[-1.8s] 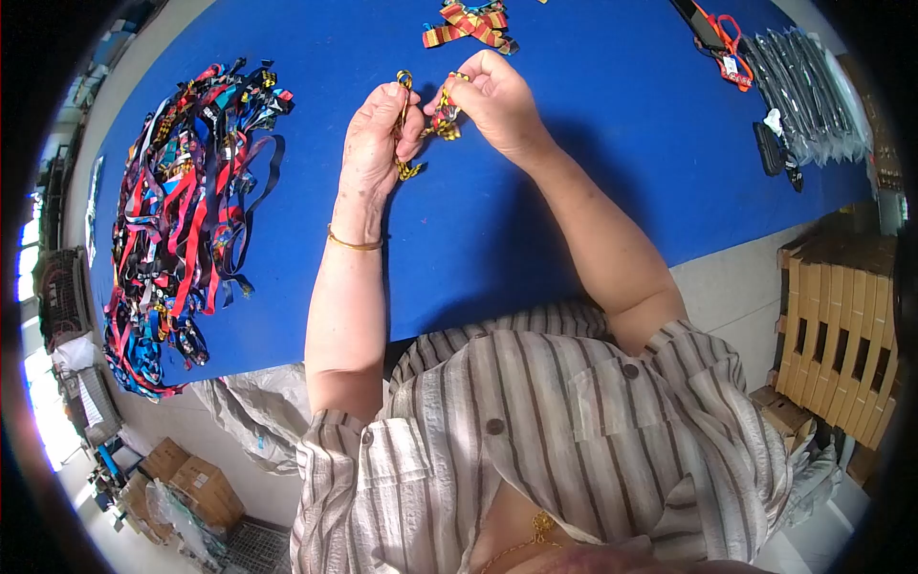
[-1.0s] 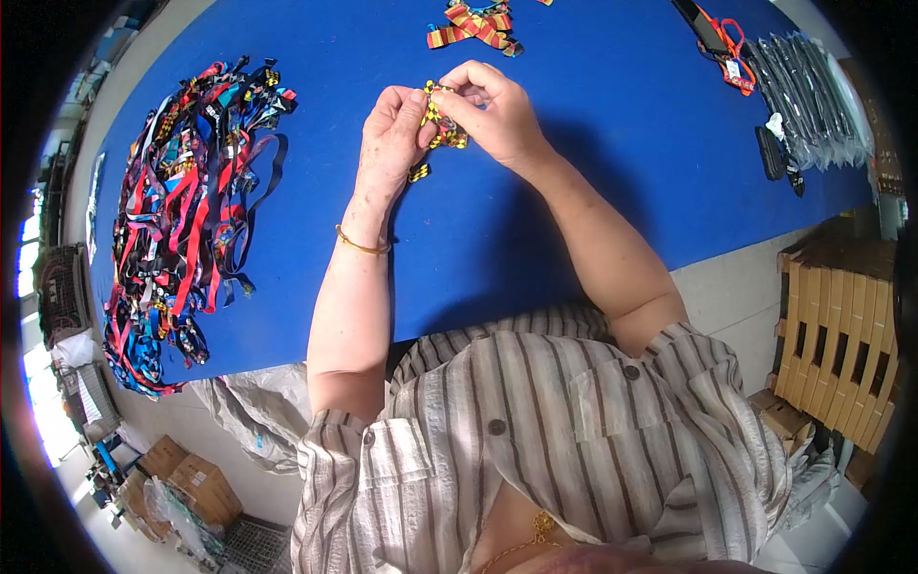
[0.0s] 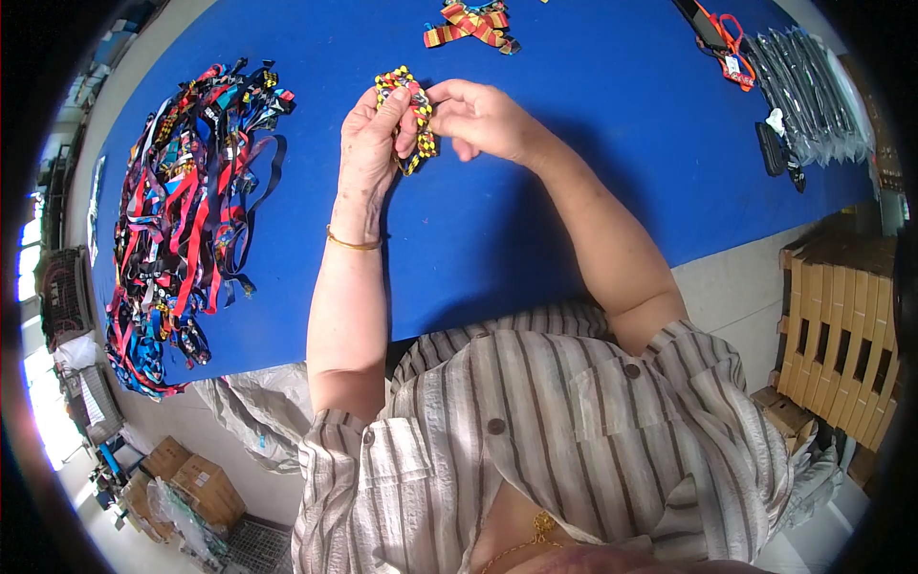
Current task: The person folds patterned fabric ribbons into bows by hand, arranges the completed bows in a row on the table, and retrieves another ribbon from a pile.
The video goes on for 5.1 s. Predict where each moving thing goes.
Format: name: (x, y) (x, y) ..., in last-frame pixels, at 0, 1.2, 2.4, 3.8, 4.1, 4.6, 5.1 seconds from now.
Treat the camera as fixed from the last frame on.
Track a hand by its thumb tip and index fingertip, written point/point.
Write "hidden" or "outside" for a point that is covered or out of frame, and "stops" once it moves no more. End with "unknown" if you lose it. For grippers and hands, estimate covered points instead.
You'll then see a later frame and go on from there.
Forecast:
left hand: (400, 87)/(411, 94) (392, 84)/(407, 92) (414, 91)/(425, 100) (398, 88)/(403, 88) (383, 88)/(391, 85) (399, 94)/(400, 93) (415, 104)/(419, 96)
right hand: (428, 118)/(423, 109) (431, 104)/(439, 109) (432, 100)/(434, 103) (441, 86)/(443, 93) (432, 100)/(442, 106) (428, 119)/(431, 121) (440, 118)/(447, 117)

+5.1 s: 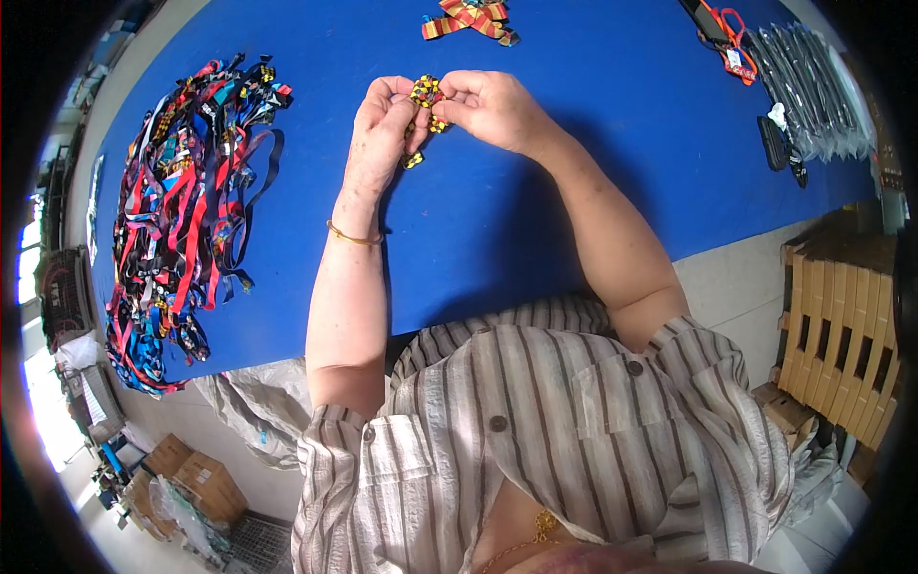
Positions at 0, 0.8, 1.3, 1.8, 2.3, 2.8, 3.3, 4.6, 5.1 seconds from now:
yellow and black checkered ribbon: (426, 99) (427, 102) (433, 102) (417, 99) (424, 99) (428, 107) (428, 109) (439, 93) (445, 77)
left hand: (413, 96)/(417, 88) (409, 88)/(407, 83) (429, 94)/(422, 92) (412, 90)/(406, 93) (410, 86)/(409, 94) (412, 92)/(409, 98) (427, 110)/(398, 111) (431, 96)/(417, 94) (439, 97)/(428, 96)
right hand: (438, 110)/(445, 109) (442, 94)/(446, 103) (437, 85)/(437, 89) (431, 102)/(433, 93) (430, 96)/(429, 92) (440, 98)/(437, 93) (444, 91)/(443, 87) (442, 75)/(448, 84) (455, 60)/(464, 62)

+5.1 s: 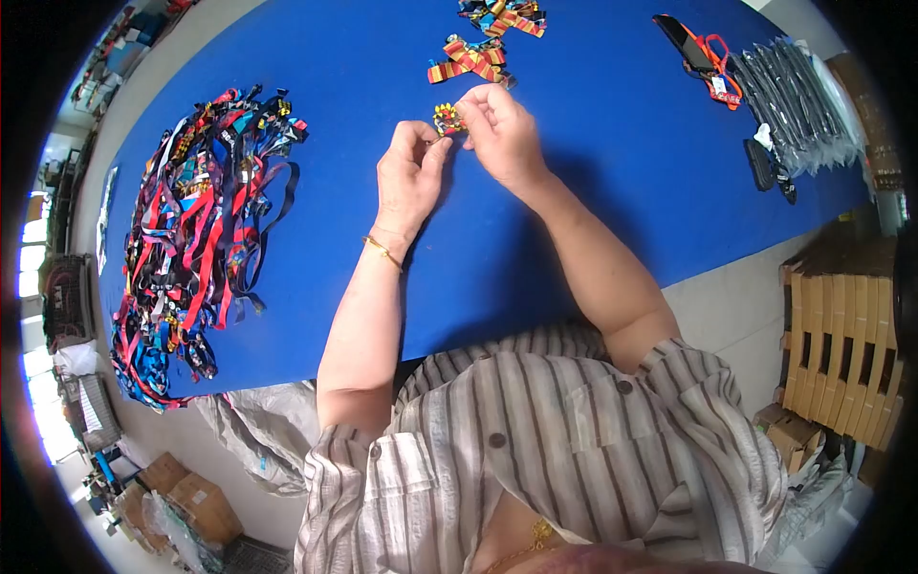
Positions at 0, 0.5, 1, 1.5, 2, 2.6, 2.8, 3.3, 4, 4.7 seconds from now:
yellow and black checkered ribbon: (449, 121) (430, 130) (428, 132) (426, 129) (431, 136) (433, 154) (433, 159) (435, 155) (443, 159) (428, 143)
left hand: (444, 139)/(434, 137) (419, 136)/(421, 113) (419, 140)/(427, 117) (410, 134)/(415, 116) (414, 137)/(423, 120) (440, 138)/(440, 136) (441, 146)/(440, 149) (429, 139)/(437, 143) (433, 145)/(438, 153) (412, 132)/(418, 135)
right hand: (459, 105)/(466, 106) (443, 135)/(442, 122) (447, 132)/(441, 121) (448, 124)/(448, 117) (448, 124)/(449, 117) (445, 131)/(451, 126) (445, 128)/(451, 126) (448, 136)/(442, 136) (453, 128)/(453, 122) (451, 138)/(454, 138)

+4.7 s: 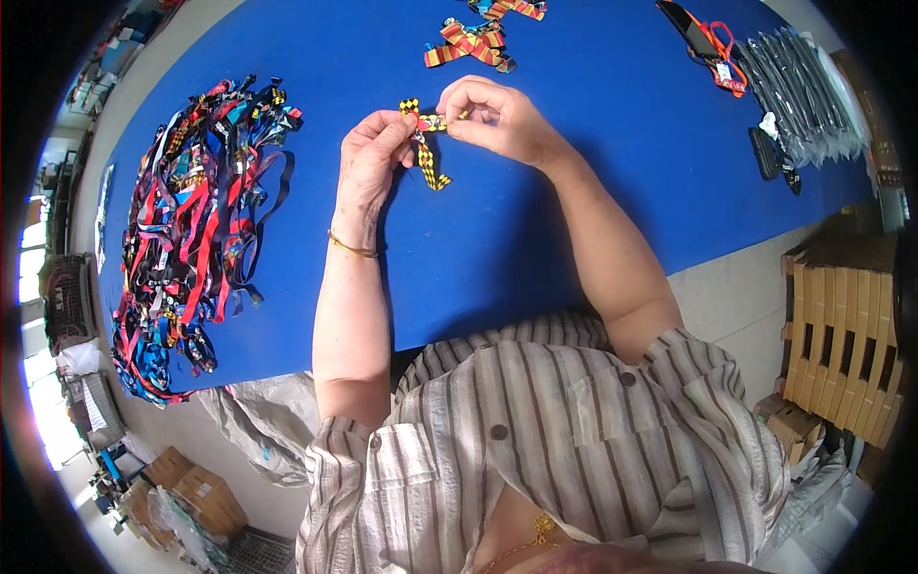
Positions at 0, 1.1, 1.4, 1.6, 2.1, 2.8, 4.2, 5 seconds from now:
right hand: (449, 122)/(451, 122) (441, 103)/(441, 102) (446, 98)/(447, 98) (445, 95)/(447, 100) (444, 96)/(444, 101) (442, 106)/(438, 113) (439, 105)/(445, 100) (441, 119)/(441, 120)

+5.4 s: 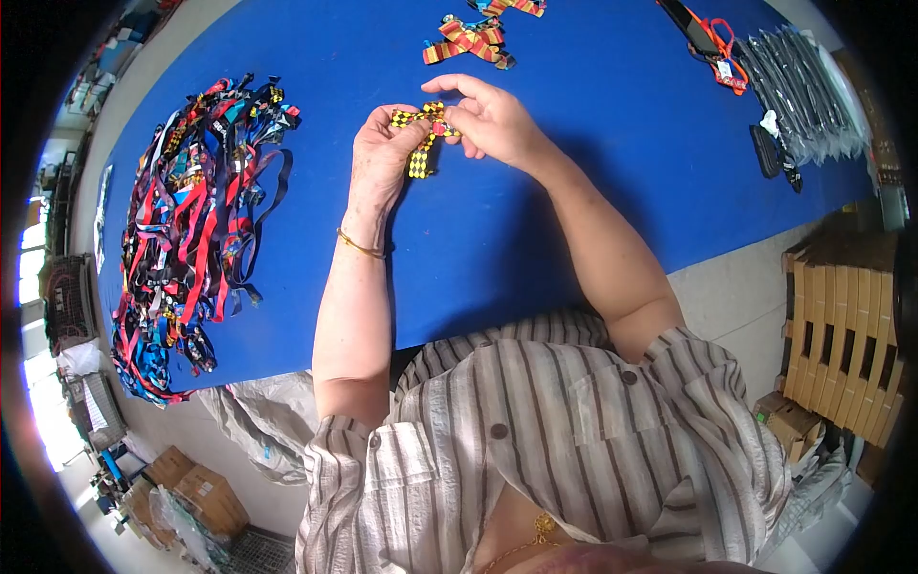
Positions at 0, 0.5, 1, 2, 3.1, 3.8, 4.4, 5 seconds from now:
yellow and black checkered ribbon: (427, 125) (430, 127) (438, 118) (434, 122) (432, 117) (432, 108) (432, 107) (429, 118)
left hand: (423, 121)/(417, 111) (433, 126)/(426, 117) (409, 114)/(422, 106) (411, 117)/(410, 112) (403, 110)/(418, 110) (399, 105)/(414, 108) stops
right hand: (447, 113)/(429, 93) (448, 115)/(423, 100) (458, 99)/(437, 101) (454, 102)/(427, 98) (452, 101)/(429, 93) (460, 91)/(432, 98) (464, 81)/(423, 98) (443, 96)/(414, 93)

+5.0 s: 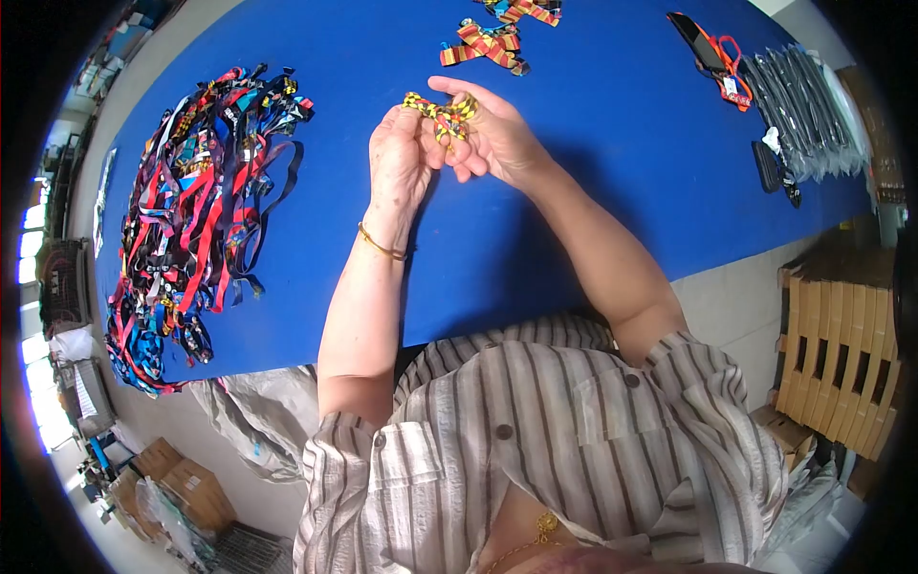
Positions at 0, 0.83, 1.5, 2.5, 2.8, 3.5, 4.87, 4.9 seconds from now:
yellow and black checkered ribbon: (446, 118) (448, 115) (423, 109) (459, 110) (438, 114) (456, 127) (449, 119) (448, 121)
left hand: (410, 106)/(422, 110) (442, 107)/(449, 118) (413, 101)/(411, 116) (442, 111)/(439, 101) (442, 110)/(445, 113) (448, 124)/(448, 119) (434, 112)/(441, 117) (436, 112)/(443, 118)
right hand: (463, 97)/(433, 92) (474, 88)/(448, 104) (463, 101)/(459, 107) (459, 110)/(462, 108) (463, 109)/(456, 108) (459, 120)/(461, 120) (456, 118)/(452, 105) (458, 111)/(453, 103)

